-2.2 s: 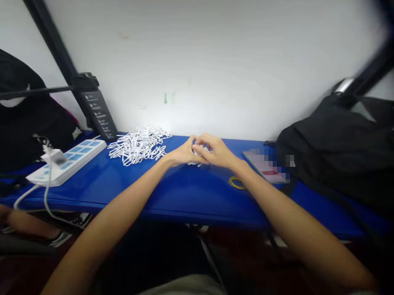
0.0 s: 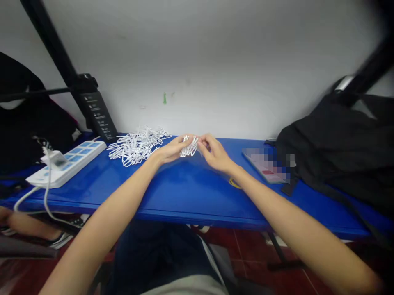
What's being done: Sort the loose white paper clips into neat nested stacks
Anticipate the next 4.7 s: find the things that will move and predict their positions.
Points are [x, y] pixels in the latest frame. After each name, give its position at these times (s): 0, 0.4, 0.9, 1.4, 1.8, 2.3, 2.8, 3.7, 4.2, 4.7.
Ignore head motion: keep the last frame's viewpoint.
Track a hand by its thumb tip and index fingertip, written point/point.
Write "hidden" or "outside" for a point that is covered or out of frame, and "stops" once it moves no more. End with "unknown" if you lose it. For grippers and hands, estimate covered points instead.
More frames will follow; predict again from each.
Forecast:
small nested stack of white paper clips: [190, 147] [189, 145] [198, 154] [197, 157] [199, 155] [201, 160] [207, 154] [207, 153] [204, 155] [198, 159]
left hand: [195, 141]/[199, 139] [197, 142]/[199, 137] [203, 162]/[201, 145] [193, 150]/[199, 143] [199, 145]/[197, 143] [199, 149]/[195, 141] [208, 165]/[205, 144] [208, 166]/[211, 142] [211, 131]/[209, 143] [200, 129]/[197, 145]
right hand: [198, 144]/[199, 147] [196, 149]/[196, 151] [195, 149]/[193, 145] [198, 146]/[201, 153] [202, 143]/[204, 150] [200, 148]/[200, 154] [206, 141]/[203, 144] [209, 158]/[206, 152] [204, 163]/[200, 149] [193, 162]/[192, 158]

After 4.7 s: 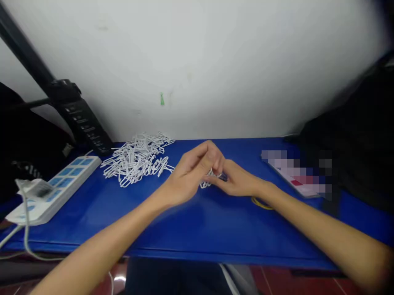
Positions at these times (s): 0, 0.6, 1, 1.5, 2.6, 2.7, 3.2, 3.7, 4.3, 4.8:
left hand: [220, 151]/[215, 171] [191, 155]/[190, 172] [192, 159]/[193, 186] [196, 168]/[203, 194] [196, 166]/[207, 197] [195, 166]/[205, 196] [204, 170]/[211, 203] [189, 157]/[194, 170] [187, 161]/[191, 175] [187, 163]/[192, 177]
right hand: [206, 181]/[203, 175] [203, 186]/[195, 161] [204, 191]/[191, 168] [207, 185]/[186, 178] [200, 162]/[176, 165] [198, 167]/[172, 167] [195, 168]/[179, 170] [200, 178]/[194, 158] [196, 181]/[184, 176] unknown

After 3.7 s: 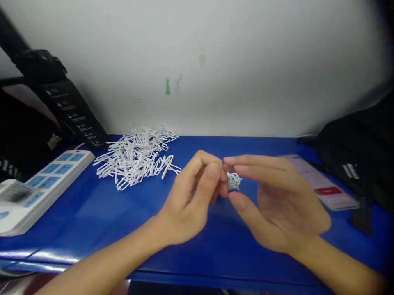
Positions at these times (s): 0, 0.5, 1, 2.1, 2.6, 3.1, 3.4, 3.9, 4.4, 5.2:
left hand: [221, 167]/[223, 183] [220, 174]/[219, 190] [221, 176]/[221, 193] [232, 192]/[224, 202] [229, 192]/[228, 202] [223, 188]/[225, 200] [218, 188]/[224, 197] [220, 197]/[216, 198] [225, 203]/[221, 198] [220, 200]/[221, 201]
right hand: [232, 194]/[234, 171] [221, 196]/[214, 194] unknown

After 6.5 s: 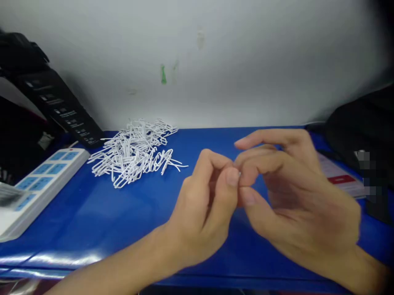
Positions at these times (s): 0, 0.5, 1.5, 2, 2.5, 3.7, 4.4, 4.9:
left hand: [237, 173]/[236, 189] [240, 176]/[239, 191] [240, 181]/[239, 189] [240, 180]/[237, 188] [239, 182]/[238, 190] [243, 183]/[242, 191] [236, 177]/[241, 191] [235, 178]/[239, 189]
right hand: [241, 182]/[243, 191] [238, 185]/[244, 189] [238, 185]/[244, 190] [238, 185]/[243, 187] [236, 187]/[244, 191] [241, 176]/[250, 177] [234, 187]/[248, 188] [236, 185]/[246, 197]

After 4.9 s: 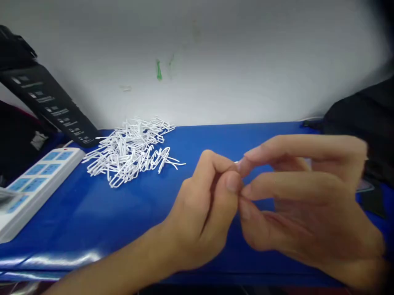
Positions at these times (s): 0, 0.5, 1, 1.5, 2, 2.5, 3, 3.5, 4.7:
left hand: [236, 181]/[239, 193] [236, 181]/[241, 192] [239, 186]/[242, 194] [237, 183]/[242, 191] [238, 185]/[244, 190] [246, 192]/[246, 200] [236, 186]/[243, 194] [239, 187]/[242, 196] [234, 186]/[234, 196]

